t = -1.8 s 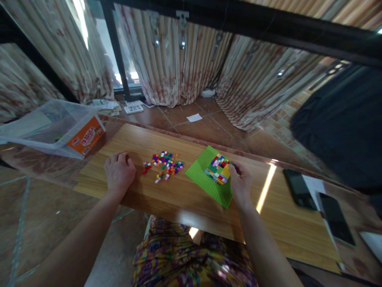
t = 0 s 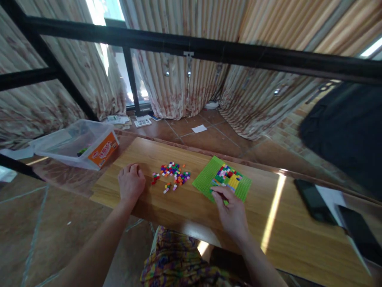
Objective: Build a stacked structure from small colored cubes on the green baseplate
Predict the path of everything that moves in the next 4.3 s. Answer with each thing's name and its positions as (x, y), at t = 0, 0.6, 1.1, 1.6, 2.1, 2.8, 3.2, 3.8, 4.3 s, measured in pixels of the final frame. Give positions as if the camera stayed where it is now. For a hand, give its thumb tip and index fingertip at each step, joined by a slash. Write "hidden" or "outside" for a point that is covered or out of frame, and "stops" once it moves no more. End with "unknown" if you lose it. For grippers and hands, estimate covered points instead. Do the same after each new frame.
right hand: (213, 193)/(209, 191) (242, 178)/(238, 178) (241, 176)/(237, 178) (240, 180)/(238, 178) (240, 178)/(237, 178) (244, 175)/(243, 173) (238, 172)/(235, 171) (238, 173)/(234, 172) (228, 178)/(223, 177)

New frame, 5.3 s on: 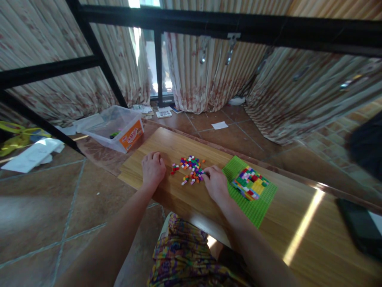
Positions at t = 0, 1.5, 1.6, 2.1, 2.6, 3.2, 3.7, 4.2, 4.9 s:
small green cube: (204, 173) (204, 172) (205, 176) (206, 180) (203, 177) (199, 188) stops
right hand: (204, 174)/(201, 174) (205, 174)/(202, 175) (206, 178)/(202, 176) (207, 182)/(203, 181) (203, 179)/(201, 175) (206, 182)/(206, 182) (198, 179)/(197, 179) (202, 172)/(198, 171) (206, 175)/(206, 173)

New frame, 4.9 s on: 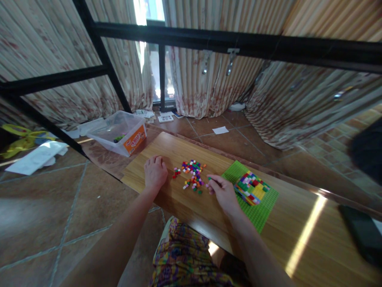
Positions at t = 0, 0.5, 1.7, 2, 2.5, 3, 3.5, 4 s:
right hand: (208, 179)/(207, 177) (208, 179)/(209, 178) (201, 172)/(198, 174) (203, 168)/(199, 169) (200, 170)/(197, 169) (194, 171)/(195, 171) (201, 169)/(197, 170) (198, 169)/(195, 169)

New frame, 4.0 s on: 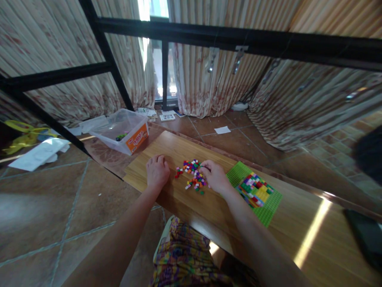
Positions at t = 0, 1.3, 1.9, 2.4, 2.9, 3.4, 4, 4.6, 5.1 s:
green baseplate with cube structure: (251, 195) (251, 195) (251, 195) (251, 195) (245, 192) (250, 208) stops
small green cube: (200, 168) (204, 176) (217, 205) (256, 220) (301, 245) (283, 215) (270, 199) stops
left hand: (165, 162)/(166, 159) (165, 163)/(166, 158) (159, 167)/(159, 163) (189, 194)/(189, 184) (241, 199)/(237, 173) (247, 223)/(237, 197) (249, 228)/(242, 198) stops
right hand: (201, 169)/(197, 169) (203, 177)/(201, 177) (218, 207)/(213, 205) (257, 222)/(250, 220) (304, 248)/(293, 240) (286, 219)/(279, 213) (272, 205)/(268, 201) (272, 205)/(274, 197) (271, 204)/(272, 198)

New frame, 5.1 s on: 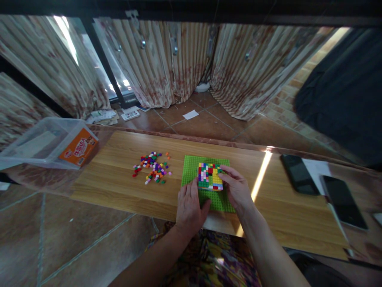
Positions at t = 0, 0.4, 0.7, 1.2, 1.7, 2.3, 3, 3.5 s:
small pink cube: (170, 173) (170, 173) (170, 173) (170, 172) (192, 182) (220, 171) stops
right hand: (219, 173)/(221, 168) (220, 175)/(223, 168) (207, 176)/(206, 173) (170, 174)/(170, 176) (194, 184)/(190, 184) (222, 172)/(221, 172) (222, 173)/(220, 173) (222, 173)/(223, 171)

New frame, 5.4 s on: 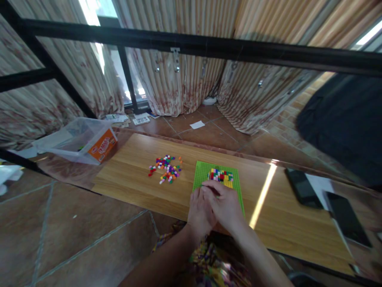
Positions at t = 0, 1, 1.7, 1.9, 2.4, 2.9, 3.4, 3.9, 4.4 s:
small green cube: (171, 182) (171, 182) (171, 182) (171, 182) (172, 183) (179, 187) (232, 183) (222, 178) (222, 178)
small green cube: (202, 184) (222, 175) hidden hidden hidden hidden hidden hidden hidden
right hand: (203, 188)/(199, 187) (220, 178)/(223, 176) (236, 171)/(238, 171) (218, 173)/(217, 173) (172, 185)/(170, 184) (179, 188)/(176, 189) (233, 185)/(228, 183) (224, 179)/(221, 180) (229, 176)/(231, 172)

